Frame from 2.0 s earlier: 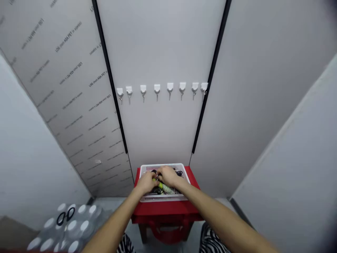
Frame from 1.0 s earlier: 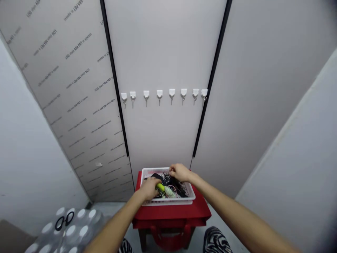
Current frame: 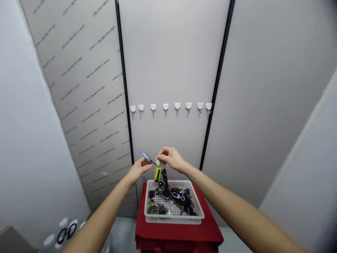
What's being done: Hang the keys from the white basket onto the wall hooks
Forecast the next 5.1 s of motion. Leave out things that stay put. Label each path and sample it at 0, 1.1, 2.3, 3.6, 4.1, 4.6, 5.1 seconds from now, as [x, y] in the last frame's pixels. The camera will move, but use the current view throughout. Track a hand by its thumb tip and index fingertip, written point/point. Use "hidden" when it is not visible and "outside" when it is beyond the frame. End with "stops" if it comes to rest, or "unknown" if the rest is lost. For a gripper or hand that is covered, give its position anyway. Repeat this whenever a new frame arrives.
keychain with neon green tag and black strap: [159, 171] [134, 164] [139, 137] [136, 141] stops
black car key fob with leather strap: [163, 191] [163, 191] [163, 191] [163, 191] [167, 193] [160, 186] [164, 183]
left hand: [156, 167]/[156, 160] [138, 157]/[137, 150] [136, 116]/[135, 117] [152, 173]/[153, 167] [171, 198]/[171, 194] [163, 178]/[165, 179] [164, 170]/[167, 171]
right hand: [157, 157]/[159, 158] [150, 149]/[149, 150] [133, 113]/[134, 109] [151, 160]/[149, 159] [179, 198]/[173, 189] [168, 183]/[165, 175] [162, 163]/[161, 160]

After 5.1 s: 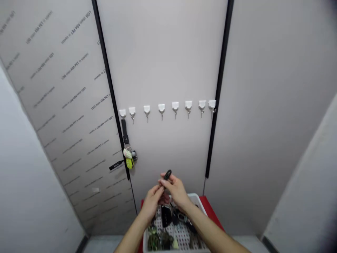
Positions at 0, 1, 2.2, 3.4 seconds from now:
black car key fob with leather strap: [166, 207] [138, 149] stops
keys on silver carabiner clip: [182, 218] [182, 218] [186, 225] [148, 129]
left hand: [165, 189]/[169, 190] [135, 128]/[135, 135] [181, 234]/[184, 218] [150, 135]/[151, 129]
right hand: [161, 181]/[160, 175] [127, 123]/[132, 123] [188, 224]/[183, 219] [147, 120]/[146, 122]

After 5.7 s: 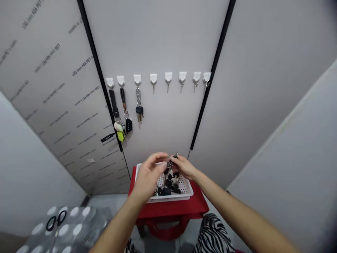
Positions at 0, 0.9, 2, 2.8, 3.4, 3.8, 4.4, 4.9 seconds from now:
black keys on silver clasp and ring: [172, 167] [169, 166] [168, 160] [154, 102] [154, 108] stops
small bunch of black-headed keys: hidden hidden hidden hidden hidden [172, 180] [162, 169] [166, 128]
left hand: [160, 165]/[160, 160] [169, 174]/[170, 167] [159, 157]/[156, 152] [154, 107]/[156, 97] [164, 169]/[168, 164] [167, 183]/[169, 181] [163, 166]/[162, 167] [164, 128]/[165, 124]
right hand: [170, 158]/[170, 161] [175, 151]/[173, 155] [174, 150]/[172, 152] [153, 89]/[154, 89] [175, 165]/[171, 164] [179, 176]/[177, 177] [165, 167]/[162, 167] [171, 122]/[170, 125]

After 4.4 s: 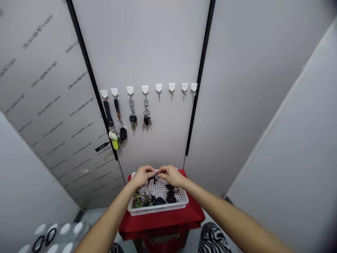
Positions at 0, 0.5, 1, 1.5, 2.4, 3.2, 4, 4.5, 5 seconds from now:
small bunch of black-headed keys: [156, 176] [159, 135] [159, 100] [159, 104] stops
ring of black and silver keys: hidden [171, 186] [171, 186] [171, 186] [167, 171] [173, 100] [172, 105] stops
black-headed keys on small ring: hidden [160, 200] [160, 200] [160, 200] [160, 200] hidden [162, 200] [158, 200] [161, 171]
left hand: [156, 173]/[155, 175] [156, 136]/[156, 131] [156, 106]/[158, 99] [156, 170]/[159, 163] [168, 173]/[169, 169] [173, 114]/[171, 105] [161, 199]/[164, 196] [153, 196]/[157, 198] [162, 164]/[161, 160]
right hand: [159, 175]/[156, 175] [162, 130]/[162, 132] [163, 94]/[160, 97] [169, 165]/[165, 165] [169, 166]/[169, 168] [175, 93]/[172, 96] [169, 197]/[166, 195] [170, 184]/[166, 183] [163, 167]/[161, 169]

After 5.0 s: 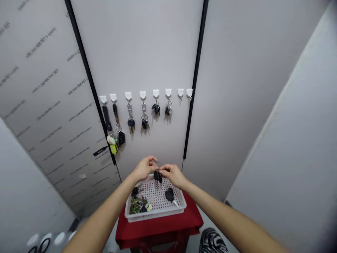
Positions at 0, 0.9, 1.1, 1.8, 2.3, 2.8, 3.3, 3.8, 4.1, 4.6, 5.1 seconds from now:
keychain with neon green tag and black strap: [111, 138] [111, 138] [111, 138] [111, 138] [111, 138] [111, 138] [111, 138] [111, 138] [111, 138] [111, 138] [108, 126]
black-headed keys on small ring: [158, 176] [179, 109] stops
pair of black-headed keys: [170, 195] [170, 195] [170, 195] [177, 196] [186, 172] [191, 147] [193, 107] [190, 109] stops
left hand: [159, 169]/[158, 165] [177, 127]/[179, 117] [170, 144]/[172, 135] [173, 194]/[173, 193] [184, 170]/[181, 164] [193, 146]/[190, 140] [194, 112]/[192, 108] [188, 124]/[186, 117] [164, 143]/[164, 139] [129, 130]/[104, 105] [118, 129]/[103, 124]
right hand: [160, 172]/[158, 174] [184, 103]/[182, 104] [185, 114]/[184, 111] [172, 191]/[170, 191] [180, 162]/[177, 161] [190, 138]/[187, 136] [198, 99]/[193, 98] [197, 104]/[193, 103] [173, 135]/[170, 129] [134, 128]/[149, 99] [124, 121]/[130, 119]

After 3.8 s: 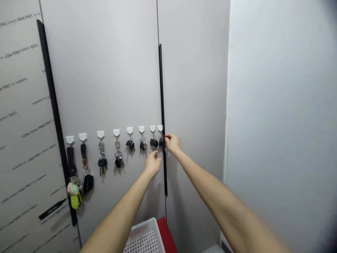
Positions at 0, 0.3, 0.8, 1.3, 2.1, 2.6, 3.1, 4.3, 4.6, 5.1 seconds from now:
keychain with neon green tag and black strap: [73, 187] [73, 187] [73, 187] [71, 170] [41, 140] [52, 139] hidden outside [120, 249] [120, 249]
black car key fob with leather strap: [87, 176] [87, 176] [87, 176] [84, 173] [51, 141] [61, 138] hidden hidden hidden hidden
keys on silver carabiner clip: [102, 160] [102, 160] [102, 160] [99, 158] [88, 184] [120, 250] [120, 250] hidden hidden hidden
black keys on silver clasp and ring: [118, 159] [118, 159] [118, 159] [118, 159] [118, 159] [118, 159] [112, 155] [120, 162] hidden hidden
ring of black and silver keys: [143, 145] [143, 145] [143, 145] [143, 145] [143, 145] [143, 145] [143, 145] [143, 145] [143, 145] [144, 133]
left hand: [160, 159]/[158, 152] [137, 184]/[137, 179] [85, 186]/[59, 157] [83, 173]/[63, 169] [42, 127]/[39, 126] [55, 124]/[50, 123] unknown
right hand: [166, 138]/[164, 137] [146, 172]/[144, 166] [93, 181]/[114, 146] [92, 162]/[100, 159] [91, 184]/[88, 187] [119, 211]/[116, 208] [113, 151]/[112, 152] [115, 155]/[113, 157] [133, 201]/[130, 199] [144, 133]/[142, 134]

